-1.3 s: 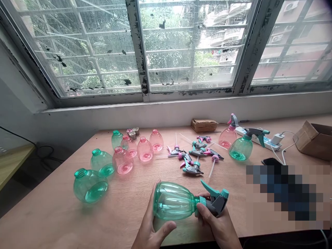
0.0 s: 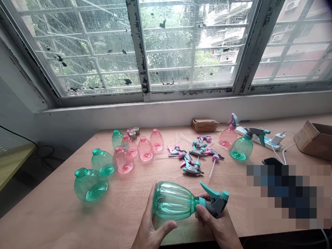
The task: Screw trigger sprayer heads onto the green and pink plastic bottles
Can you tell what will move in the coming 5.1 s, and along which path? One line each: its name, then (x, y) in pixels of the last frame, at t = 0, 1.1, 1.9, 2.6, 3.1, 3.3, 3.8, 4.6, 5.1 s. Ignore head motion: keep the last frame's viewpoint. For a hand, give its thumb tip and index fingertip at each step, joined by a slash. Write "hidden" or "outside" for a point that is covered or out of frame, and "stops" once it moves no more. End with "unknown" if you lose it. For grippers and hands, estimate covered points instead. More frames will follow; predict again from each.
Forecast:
left hand: (174, 217)/(157, 184) (174, 216)/(158, 184) (172, 215)/(159, 185) (173, 214)/(156, 184) (173, 215)/(156, 184) (174, 215)/(158, 184) (174, 216)/(159, 184) (169, 209)/(160, 184) (170, 213)/(160, 185)

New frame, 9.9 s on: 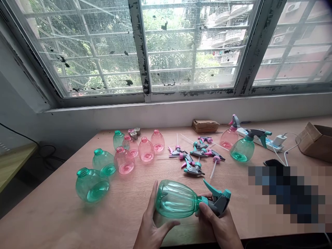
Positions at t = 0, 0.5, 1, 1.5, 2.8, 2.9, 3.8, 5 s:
green plastic bottle: (176, 199) (177, 199) (176, 201) (174, 201) (173, 204) (174, 203) (241, 162) (232, 150)
teal and gray trigger sprayer head: (219, 202) (219, 203) (219, 203) (219, 203) (215, 197) (214, 196) (253, 142) (240, 130)
left hand: (176, 217)/(157, 183) (177, 218)/(160, 185) (176, 220)/(160, 186) (172, 213)/(160, 185) (172, 218)/(155, 186) (171, 218)/(155, 185) (174, 211)/(170, 189) (175, 212)/(170, 190)
right hand: (200, 202)/(198, 201) (199, 203)/(198, 200) (202, 205)/(199, 202) (205, 200)/(198, 201) (202, 200)/(200, 215) (201, 204)/(200, 208) (248, 152)/(254, 152) (231, 142)/(242, 137)

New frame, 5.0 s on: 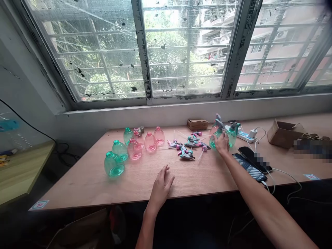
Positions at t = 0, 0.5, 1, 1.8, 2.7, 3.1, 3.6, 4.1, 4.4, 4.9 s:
pink plastic bottle: (135, 150) (135, 150) (138, 147) (173, 167) (176, 169) stops
pink and gray trigger sprayer head: (204, 146) (204, 146) (204, 147) (222, 156) (200, 163) (202, 166) stops
left hand: (173, 176)/(169, 165) (165, 166)/(158, 156) (145, 148)/(139, 140) (166, 174)/(168, 157) (174, 170)/(167, 158) (178, 174)/(165, 158) (176, 174)/(161, 157) (176, 174)/(161, 158) (176, 176)/(164, 159) (176, 175)/(164, 159)
right hand: (214, 134)/(223, 131) (202, 143)/(204, 140) (203, 149)/(203, 150) (214, 157)/(227, 155) (192, 164)/(197, 159) (190, 169)/(191, 163) (187, 169)/(189, 167) (188, 167)/(189, 169) stops

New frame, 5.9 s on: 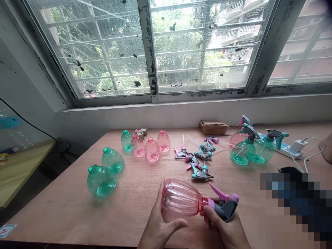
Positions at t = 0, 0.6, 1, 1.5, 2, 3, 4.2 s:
pink and gray trigger sprayer head: (227, 207) (226, 208) (225, 207) (224, 208) (225, 208) (224, 207) (220, 206)
left hand: (185, 219)/(165, 179) (182, 215)/(166, 181) (181, 218)/(164, 181) (183, 216)/(165, 180) (183, 215)/(169, 181) (182, 221)/(164, 184) (177, 214)/(161, 181)

